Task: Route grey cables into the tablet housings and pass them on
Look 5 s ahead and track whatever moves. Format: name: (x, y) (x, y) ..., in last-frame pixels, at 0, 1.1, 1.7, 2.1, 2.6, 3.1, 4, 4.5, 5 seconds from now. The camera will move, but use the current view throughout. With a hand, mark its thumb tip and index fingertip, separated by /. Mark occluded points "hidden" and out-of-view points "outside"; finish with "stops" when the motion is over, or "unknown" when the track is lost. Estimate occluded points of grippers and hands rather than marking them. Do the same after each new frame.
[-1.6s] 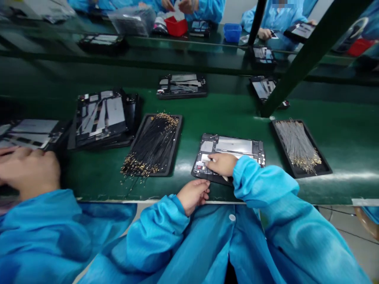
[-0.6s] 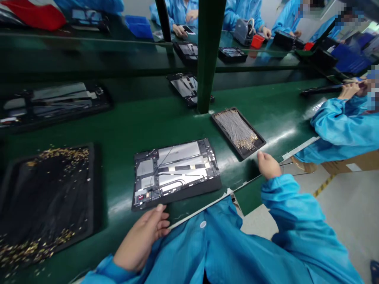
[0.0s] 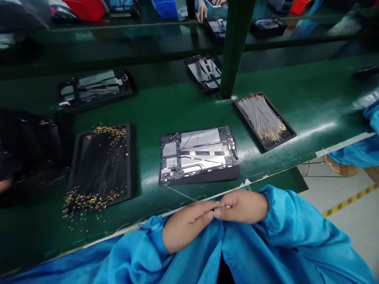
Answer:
white plastic pry stick: hidden (238, 189) (237, 179) (236, 173) (226, 164) (225, 164) (225, 164) hidden hidden
thin grey cable: (189, 197) (204, 162) (205, 163) (204, 162) stops
left hand: (212, 215)/(219, 207) (215, 175)/(217, 174) (213, 177)/(216, 173) (214, 172)/(215, 171) (214, 171)/(215, 170) (214, 171)/(216, 171) (214, 171)/(215, 171) (211, 173)/(215, 171) unknown
right hand: (214, 215)/(224, 223) (221, 168)/(226, 178) (218, 173)/(218, 181) (229, 153)/(227, 151) (234, 156)/(231, 150) (233, 155)/(230, 151) (232, 154)/(226, 156) (214, 163)/(212, 167) (239, 159)/(238, 154)

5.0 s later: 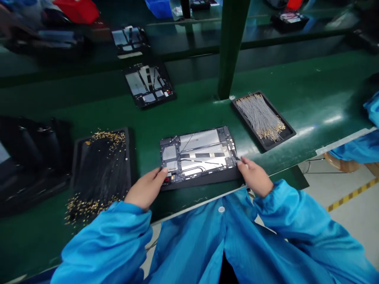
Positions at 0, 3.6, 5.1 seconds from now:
open tablet housing on black tray: (200, 156) (71, 98) (71, 98)
right hand: (239, 159)/(238, 155) (258, 156)/(257, 155) (196, 196)/(194, 201)

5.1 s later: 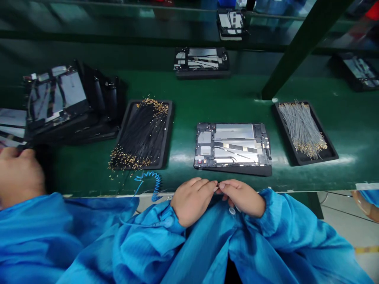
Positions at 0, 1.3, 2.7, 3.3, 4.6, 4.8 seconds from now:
thin black cable: (218, 185) (217, 158) (218, 153) (218, 153) hidden hidden
left hand: (213, 189)/(216, 184) (217, 167)/(217, 167) unknown
right hand: (219, 185)/(214, 190) (239, 154)/(235, 147) (234, 137)/(229, 141) (235, 138)/(230, 142) (207, 152)/(211, 156) (250, 137)/(245, 142)

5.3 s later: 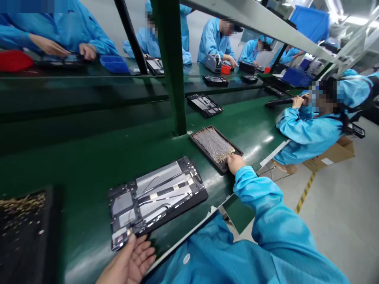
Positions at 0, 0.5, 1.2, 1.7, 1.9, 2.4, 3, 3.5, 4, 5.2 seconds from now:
white plastic pry stick: hidden hidden (201, 193) (191, 192) (190, 192) (187, 194) (186, 194) (185, 194) (190, 193) hidden
thin grey cable: (227, 154) (202, 185) (168, 197) (168, 197) (168, 197) (167, 197) stops
left hand: (138, 238)/(146, 236) (170, 242)/(173, 229) (179, 204)/(182, 201) (181, 202)/(183, 199) (181, 202)/(183, 199) (181, 202)/(183, 200) (179, 203)/(183, 200) (181, 201)/(184, 200) (181, 201)/(184, 200) (125, 221)/(127, 224)
right hand: (228, 157)/(227, 159) (226, 172)/(226, 174) (195, 174)/(195, 172) (196, 180)/(194, 175) (194, 182)/(192, 177) (191, 182)/(189, 178) (181, 188)/(179, 187) (187, 178)/(185, 184) (195, 179)/(193, 178) (202, 186)/(202, 180)

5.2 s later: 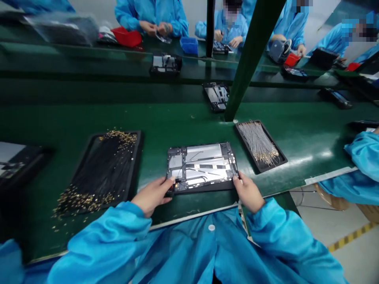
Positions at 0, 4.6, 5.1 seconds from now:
open tablet housing on black tray: (202, 167) hidden (39, 151)
right hand: (237, 176)/(237, 171) (227, 180)/(222, 180) (192, 185)/(189, 182)

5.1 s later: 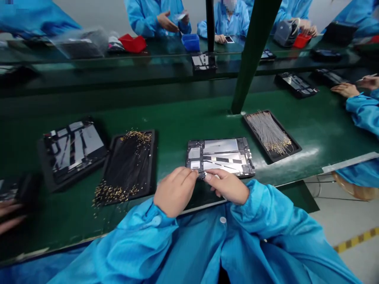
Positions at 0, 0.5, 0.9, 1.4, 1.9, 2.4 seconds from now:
white plastic pry stick: hidden (226, 196) (218, 174) (214, 174) (214, 171) (214, 169)
thin black cable: (200, 171) (210, 174) (208, 166) (207, 168) (203, 165) (206, 163)
left hand: (193, 178)/(198, 174) (206, 185)/(209, 182) (206, 179)/(207, 177) (206, 180)/(208, 179) (203, 182)/(206, 179) (190, 181)/(195, 189)
right hand: (206, 176)/(202, 174) (213, 175)/(212, 180) (222, 158)/(220, 155) (219, 166)/(216, 162) (196, 174)/(199, 176) (216, 151)/(213, 155)

